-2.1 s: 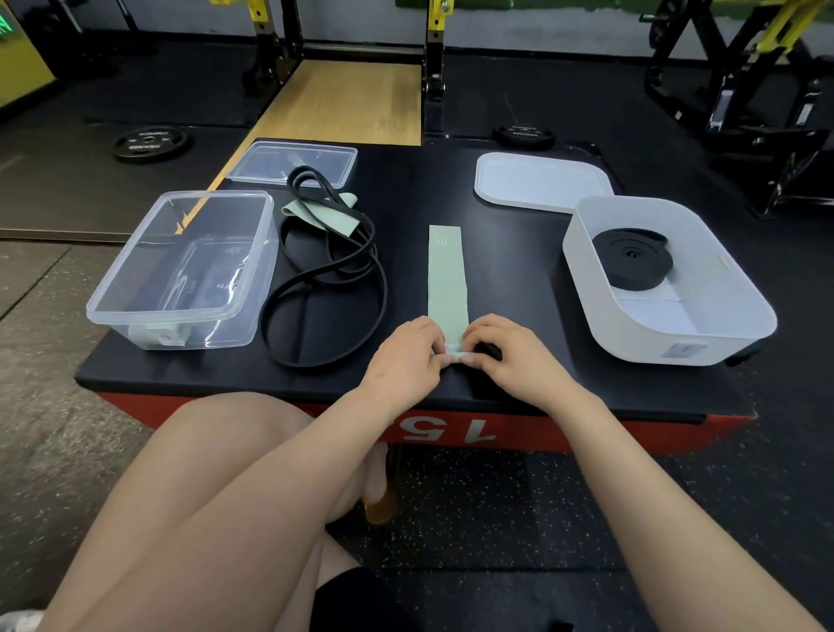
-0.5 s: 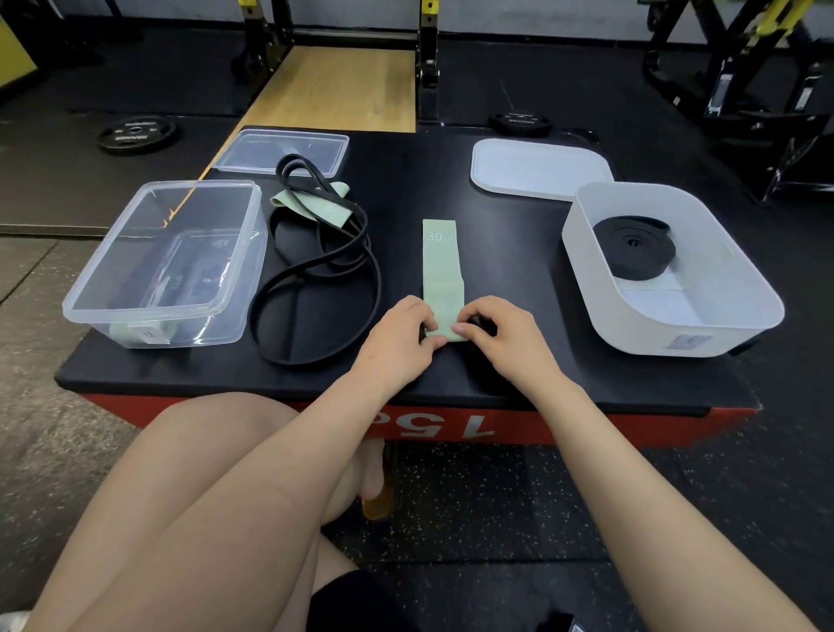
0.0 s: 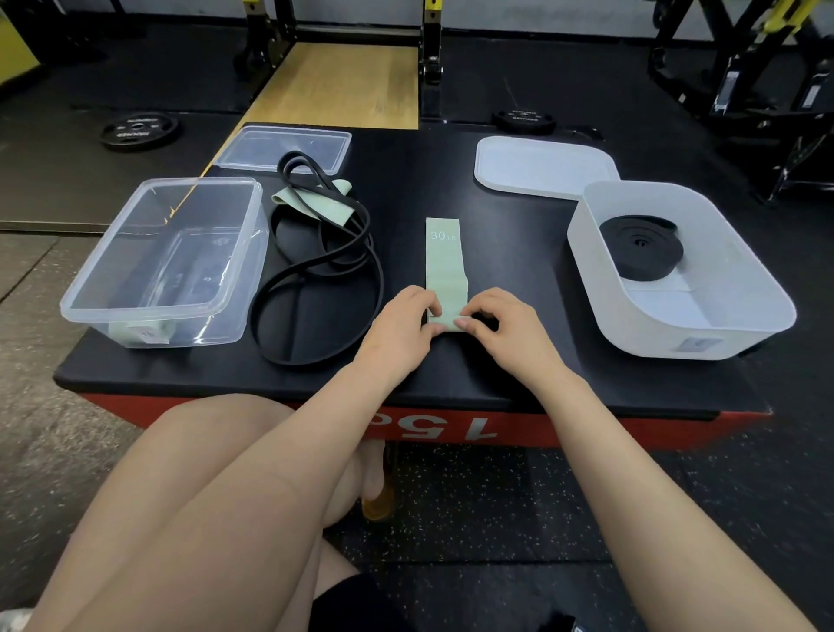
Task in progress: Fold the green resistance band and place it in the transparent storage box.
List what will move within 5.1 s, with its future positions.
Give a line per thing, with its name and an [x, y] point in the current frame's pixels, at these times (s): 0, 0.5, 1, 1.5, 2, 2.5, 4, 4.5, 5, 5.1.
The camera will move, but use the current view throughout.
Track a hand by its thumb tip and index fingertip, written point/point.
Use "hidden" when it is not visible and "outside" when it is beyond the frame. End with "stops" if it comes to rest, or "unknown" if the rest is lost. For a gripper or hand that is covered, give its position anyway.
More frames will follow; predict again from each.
light green resistance band: [446, 274] [444, 280] [443, 296] [441, 291] [440, 285] [445, 302] [439, 293] [439, 287] stops
left hand: [441, 321]/[435, 313] [444, 329]/[438, 315] [452, 350]/[443, 341] [446, 333]/[441, 319] [444, 326]/[440, 308] [443, 336]/[442, 332] [437, 308]/[437, 292] [434, 304]/[430, 294] [434, 301]/[432, 286] [431, 294]/[432, 281]
right hand: [456, 318]/[458, 317] [459, 330]/[458, 319] [462, 350]/[462, 342] [460, 323]/[458, 321] [457, 318]/[455, 314] [463, 346]/[461, 336] [452, 315]/[450, 301] [449, 306]/[452, 295] [446, 285]/[448, 284] [447, 285]/[449, 276]

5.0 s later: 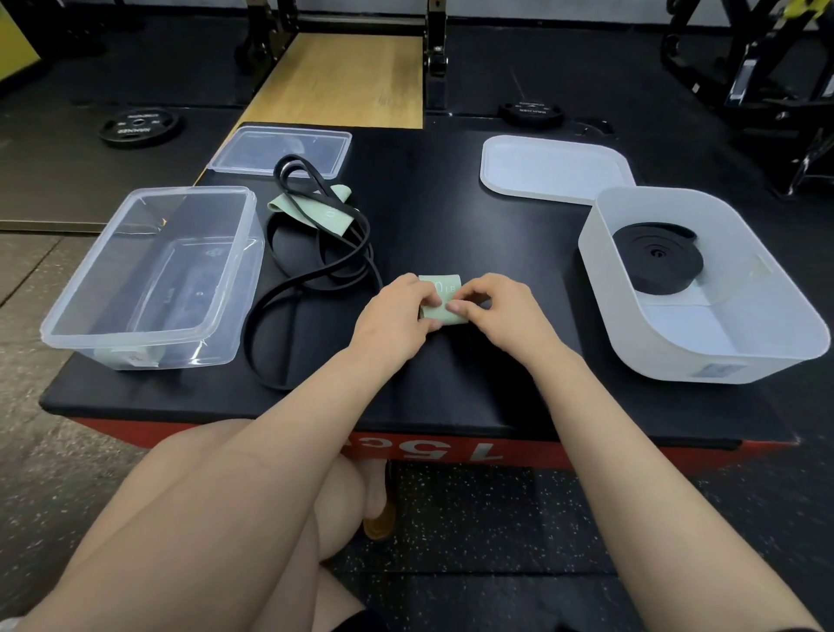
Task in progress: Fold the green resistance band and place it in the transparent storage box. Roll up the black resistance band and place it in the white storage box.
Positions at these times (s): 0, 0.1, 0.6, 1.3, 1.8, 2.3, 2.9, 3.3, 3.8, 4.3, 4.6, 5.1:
light green resistance band: [443, 298] [442, 298] [443, 291] [442, 283] [447, 285] [308, 237] [146, 298] [177, 339] [191, 345] [187, 338] stops
long black resistance band: [325, 270] [325, 270] [325, 270] [325, 270] [325, 270] [325, 270] [325, 270] [325, 270] [325, 270] [325, 270] [328, 268] [350, 283]
left hand: [437, 318]/[435, 302] [434, 311]/[435, 296] [436, 302]/[431, 288] [435, 284]/[428, 273] [436, 294]/[437, 277] [302, 247]/[309, 214] [139, 309]/[153, 289] [171, 316]/[171, 324] [175, 316]/[183, 320] [186, 275]/[207, 269] [260, 189]/[268, 179] [308, 179]/[305, 182]
right hand: [450, 301]/[452, 299] [451, 301]/[453, 292] [450, 293]/[451, 283] [451, 279]/[452, 277] [456, 289]/[453, 267] [321, 242]/[316, 217] [163, 288]/[178, 297] [193, 305]/[183, 304] [186, 304]/[194, 306] [280, 239]/[285, 229] [312, 199]/[319, 197] [315, 187]/[327, 175]

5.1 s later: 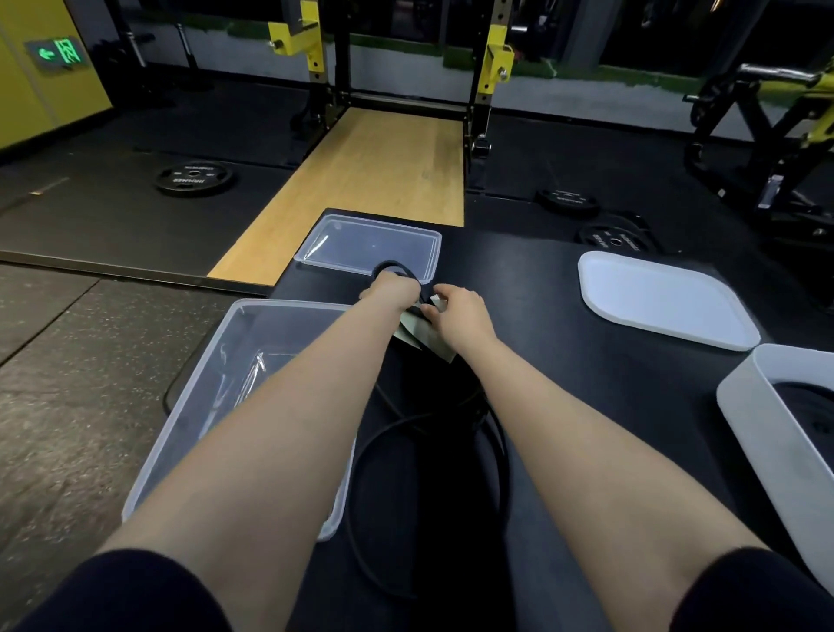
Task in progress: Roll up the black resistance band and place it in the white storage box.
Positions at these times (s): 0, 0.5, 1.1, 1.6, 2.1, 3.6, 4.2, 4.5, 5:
long black resistance band: [440, 407] [448, 393] [503, 414] [525, 448] [518, 451] [612, 522] [659, 544] [728, 554] outside
left hand: [413, 292]/[402, 290] [415, 282]/[432, 279] [443, 319]/[456, 308] [487, 437]/[483, 406] [458, 441]/[474, 447] [643, 494]/[659, 477] [651, 371]/[631, 430] [778, 310]/[699, 272] unknown
right hand: [421, 303]/[429, 288] [422, 302]/[434, 281] [543, 314]/[542, 301] [599, 409]/[619, 408] [537, 429]/[540, 402] [640, 351]/[579, 367] [704, 345]/[681, 311] [762, 338]/[744, 310] unknown

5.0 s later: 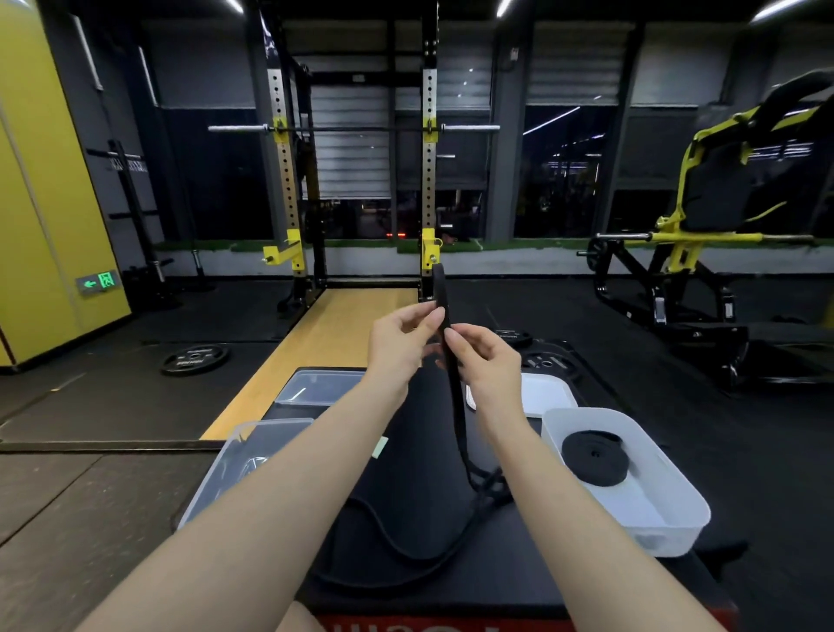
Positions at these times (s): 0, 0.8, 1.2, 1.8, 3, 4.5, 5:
long black resistance band: [463, 450] [468, 405] [482, 411] [440, 396] [439, 420] [438, 431] [444, 436]
left hand: [440, 313]/[437, 305] [482, 135]/[478, 114] [463, 150]/[458, 132] [440, 249]/[440, 240] [432, 371]/[428, 367] [430, 383]/[427, 379] [426, 373]/[425, 374]
right hand: [446, 334]/[445, 328] [487, 187]/[486, 171] [466, 211]/[467, 196] [445, 279]/[443, 274] [431, 355]/[430, 355] [431, 372]/[432, 373] [429, 386]/[432, 384]

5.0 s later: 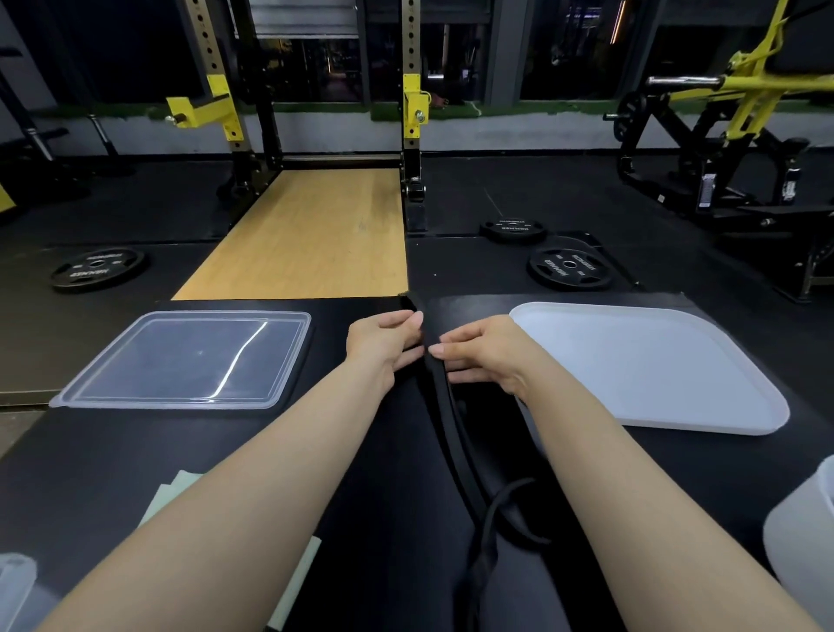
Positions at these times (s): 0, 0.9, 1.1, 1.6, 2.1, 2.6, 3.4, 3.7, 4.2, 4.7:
long black resistance band: [467, 469] [456, 476] [452, 477] [442, 493] [467, 529] [449, 533] [419, 569] [416, 619] outside outside
left hand: [422, 317]/[419, 316] [436, 335]/[427, 331] [434, 326]/[431, 327] [459, 379]/[460, 372] [465, 368]/[463, 368] [431, 338]/[437, 338] [435, 339]/[437, 338] [442, 355]/[437, 348] [434, 374]/[440, 373] [444, 404]/[458, 410]
right hand: [429, 352]/[437, 345] [430, 369]/[445, 376] [433, 381]/[447, 375] [439, 348]/[437, 355] [467, 398]/[464, 410] [533, 474]/[496, 450] [489, 471]/[482, 508] [443, 532]/[470, 515] [486, 589]/[489, 572] outside

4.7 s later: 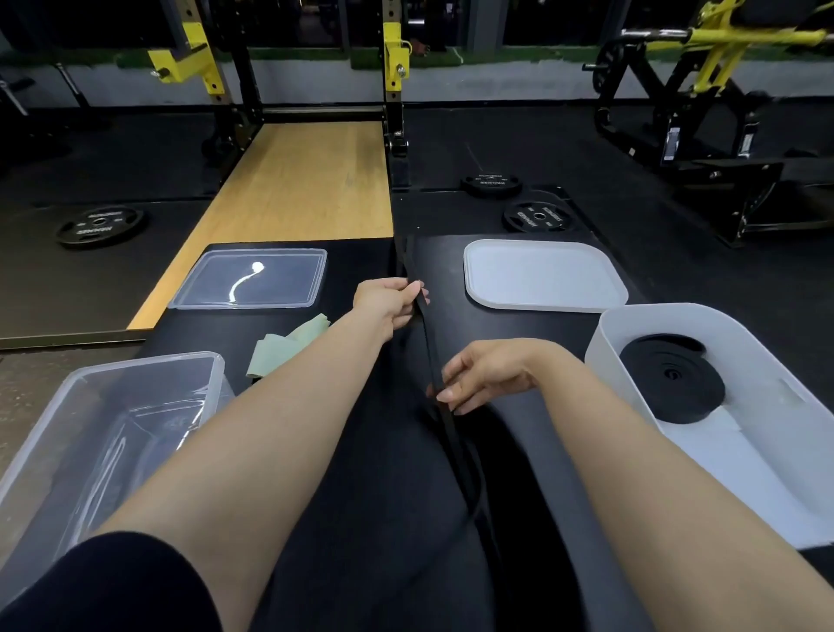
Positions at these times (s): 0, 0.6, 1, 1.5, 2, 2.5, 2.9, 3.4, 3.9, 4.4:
long black resistance band: [453, 443] [455, 425] [445, 421] [447, 411] [439, 412] [441, 415] [448, 416] stops
left hand: [417, 288]/[424, 289] [421, 291]/[419, 289] [417, 284]/[417, 281] [423, 287]/[425, 297] [433, 325]/[424, 321] [425, 311]/[416, 307] [422, 321]/[419, 305] [422, 311]/[415, 297] [424, 306]/[426, 307] [426, 333]/[429, 325]
right hand: [441, 400]/[431, 399] [434, 322]/[422, 325] [420, 319]/[418, 315] [432, 310]/[431, 304] [425, 298]/[425, 291] [422, 340]/[431, 339] [427, 325]/[424, 327] [426, 328]/[424, 330] [428, 305]/[434, 296] [428, 289]/[432, 282]

